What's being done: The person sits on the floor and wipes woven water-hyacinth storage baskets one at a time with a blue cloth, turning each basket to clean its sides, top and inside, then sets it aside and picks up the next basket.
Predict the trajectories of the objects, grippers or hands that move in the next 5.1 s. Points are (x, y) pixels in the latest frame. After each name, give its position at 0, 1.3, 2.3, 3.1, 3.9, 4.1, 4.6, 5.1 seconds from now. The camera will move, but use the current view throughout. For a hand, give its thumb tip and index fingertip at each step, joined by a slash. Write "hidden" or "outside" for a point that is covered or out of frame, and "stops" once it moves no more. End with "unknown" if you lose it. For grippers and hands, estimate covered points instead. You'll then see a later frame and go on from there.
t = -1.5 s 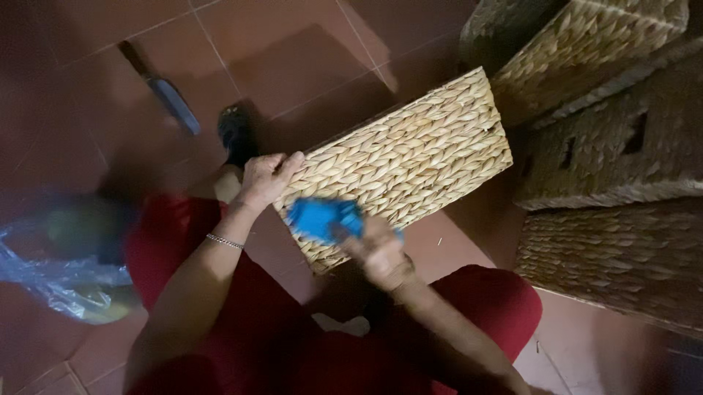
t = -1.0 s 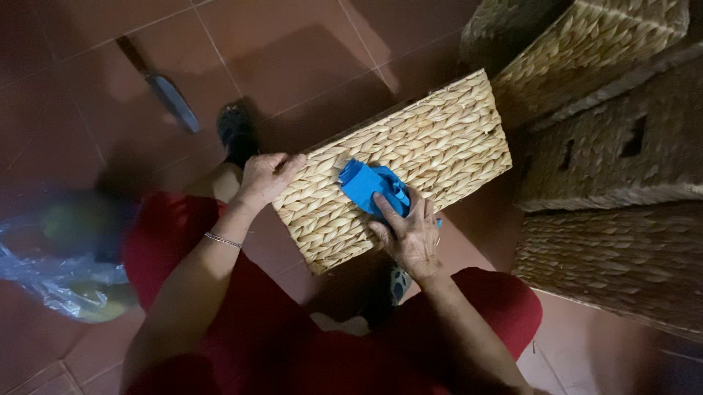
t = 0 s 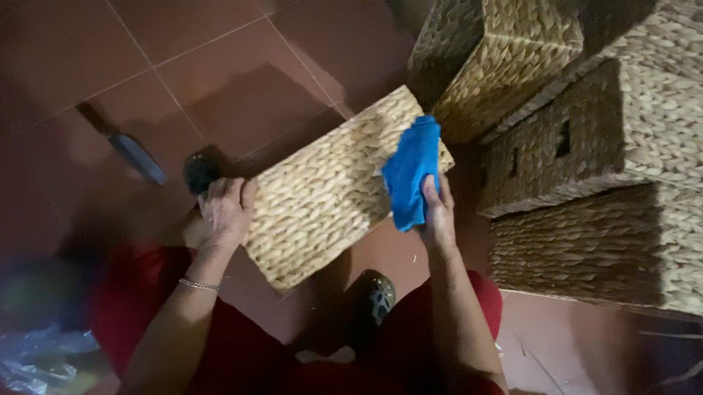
blue cloth: (413, 171) (294, 176) (311, 183) (314, 168) (336, 171) (326, 170) (333, 170) (292, 170)
woven water-hyacinth basket: (343, 189) (330, 168) stops
left hand: (254, 183)/(245, 182) (272, 161)/(273, 146) (268, 162)/(276, 156) (287, 141)/(298, 120) (309, 153)/(308, 136) (299, 153)/(290, 134) (291, 155)/(298, 158) (280, 152)/(285, 138)
right hand: (431, 177)/(424, 166) (338, 179)/(339, 151) (370, 154)/(343, 156) (333, 165)/(312, 160) (372, 147)/(332, 140) (396, 148)/(343, 135) (406, 148)/(353, 135) (340, 170)/(336, 154)

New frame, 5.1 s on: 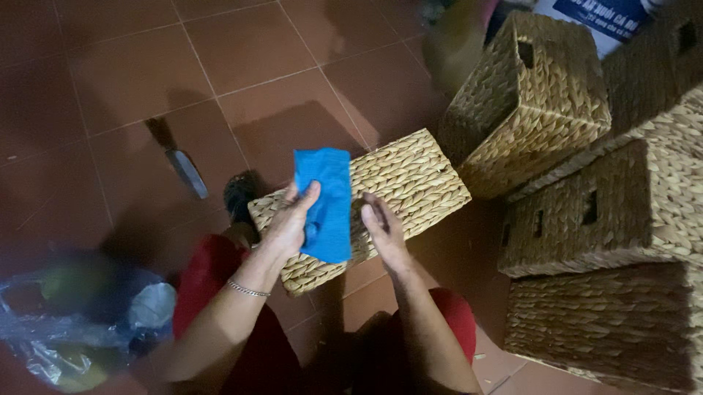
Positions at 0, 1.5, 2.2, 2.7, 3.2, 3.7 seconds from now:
blue cloth: (325, 204) (330, 206) (329, 219) (321, 232) (321, 250) (322, 267)
left hand: (317, 186)/(323, 174) (318, 193)/(334, 188) (316, 207)/(314, 193) (302, 225)/(302, 205) (310, 247)/(303, 223) (288, 257)/(300, 231)
right hand: (369, 211)/(366, 196) (339, 228)/(348, 197) (330, 246)/(339, 220) (322, 262)/(333, 220) (326, 286)/(340, 241) (333, 285)/(334, 269)

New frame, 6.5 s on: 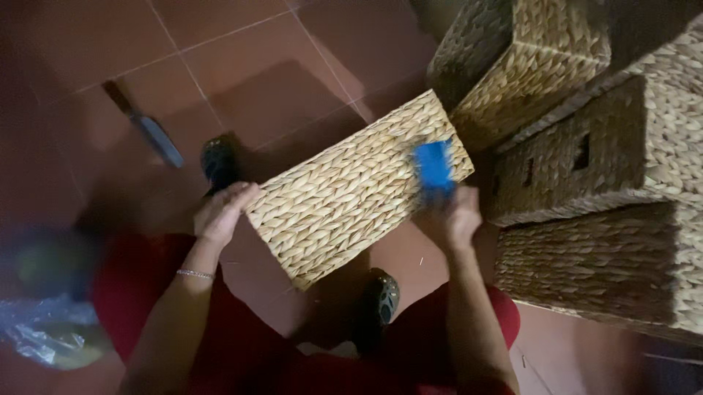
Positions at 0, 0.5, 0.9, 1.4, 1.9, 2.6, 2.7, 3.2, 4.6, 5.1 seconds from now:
blue cloth: (434, 171) (350, 231) (423, 241) (536, 216) (379, 246) (415, 206) (375, 242) (396, 207) (423, 196) (532, 159)
woven water-hyacinth basket: (358, 188) (381, 198) (352, 190) (386, 209) (431, 196) (414, 194) (418, 195) (421, 193) (416, 192) (404, 190)
left hand: (255, 187)/(257, 194) (298, 168)/(287, 188) (387, 73)/(358, 119) (341, 189)/(335, 180) (359, 199)/(347, 204) (379, 164)/(377, 160) (386, 166)/(384, 159) (377, 161)/(359, 174) (374, 159)/(359, 171) (377, 157)/(365, 170)
right hand: (439, 196)/(446, 194) (370, 257)/(382, 236) (434, 276)/(462, 257) (526, 243)/(558, 231) (434, 271)/(436, 268) (431, 239)/(442, 231) (417, 260)/(417, 251) (411, 241)/(423, 237) (427, 242)/(434, 239) (521, 175)/(544, 179)

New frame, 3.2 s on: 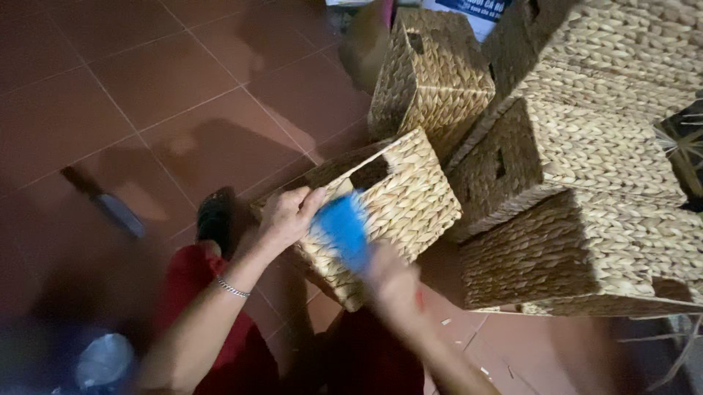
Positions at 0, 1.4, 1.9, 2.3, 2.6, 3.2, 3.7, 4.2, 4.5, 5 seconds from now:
blue cloth: (345, 229) (370, 218) (454, 173) (333, 264) (444, 185) (435, 192) (411, 204) (370, 237) (394, 248) (416, 219)
woven water-hyacinth basket: (367, 215) (363, 215) (352, 215) (362, 209) (355, 214) (345, 202) (325, 183) (290, 218) (285, 220) (305, 238)
left hand: (322, 192)/(310, 208) (320, 191)/(310, 205) (322, 189)/(315, 204) (324, 200)/(298, 217) (327, 197)/(318, 209) (301, 183)/(300, 190) (240, 186)/(250, 186) (181, 272)/(186, 267) (164, 257)/(185, 263) (227, 281)/(237, 286)
right hand: (363, 257)/(373, 251) (381, 258)/(387, 255) (449, 188)/(468, 188) (360, 295)/(366, 280) (445, 201)/(461, 201) (437, 216)/(448, 212) (415, 208)/(407, 204) (370, 245)/(386, 244) (391, 244)/(406, 254) (415, 215)/(419, 221)

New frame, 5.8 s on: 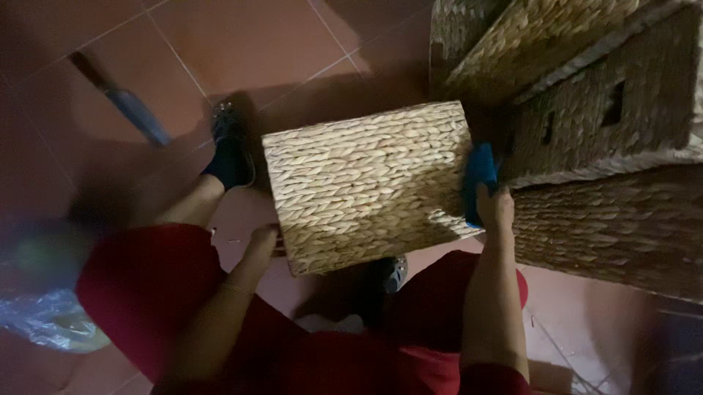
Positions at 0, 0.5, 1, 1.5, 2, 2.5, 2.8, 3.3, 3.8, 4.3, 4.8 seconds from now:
blue cloth: (480, 181) (333, 185) (320, 211) (354, 213) (325, 233) (330, 247) (331, 250) (421, 201) (328, 245) (435, 192) (436, 154)
left hand: (279, 218)/(289, 225) (299, 215)/(286, 210) (306, 218)/(290, 207) (322, 214)/(319, 196) (320, 219)/(320, 214) (322, 218)/(332, 212) (316, 199)/(323, 205) (309, 183)/(300, 174) (308, 191)/(270, 173) (312, 201)/(273, 181) (311, 216)/(292, 193)
right hand: (478, 177)/(502, 182) (360, 216)/(361, 196) (352, 241)/(343, 207) (367, 228)/(362, 220) (326, 278)/(334, 237) (337, 280)/(343, 238) (341, 270)/(339, 235) (433, 229)/(442, 204) (350, 280)/(346, 252) (420, 222)/(432, 210) (436, 185)/(450, 151)

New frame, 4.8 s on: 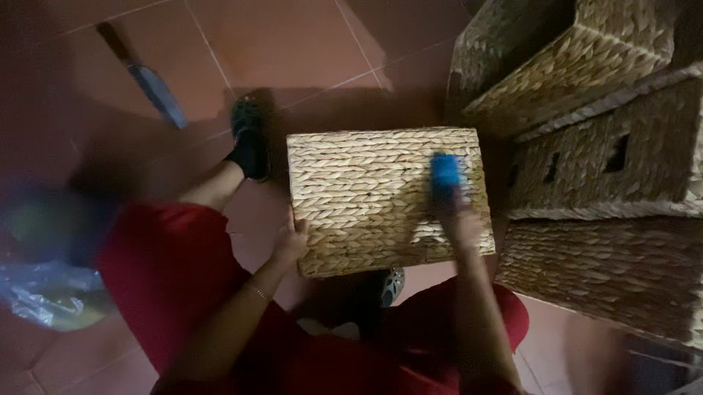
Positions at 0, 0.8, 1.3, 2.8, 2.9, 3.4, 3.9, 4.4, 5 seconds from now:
blue cloth: (445, 179) (384, 138) (372, 222) (502, 241) (495, 236) (552, 203) (368, 174) (517, 207) (359, 218)
woven water-hyacinth basket: (389, 201) (387, 203) (384, 202) (376, 201) (376, 199) (397, 226) (402, 212) (393, 206) (399, 202)
left hand: (318, 221)/(302, 196) (305, 225)/(288, 204) (308, 219)/(286, 198) (319, 264)/(297, 246) (318, 264)/(297, 245) (302, 239)/(285, 204) (282, 182)/(283, 166) (280, 165)/(285, 154) (286, 156)/(285, 145)
right hand: (441, 207)/(458, 178) (390, 174)/(398, 173) (397, 246)/(401, 242) (493, 239)/(514, 241) (495, 235)/(504, 230) (542, 222)/(555, 208) (373, 223)/(376, 207) (485, 222)/(517, 212) (386, 257)/(373, 229)

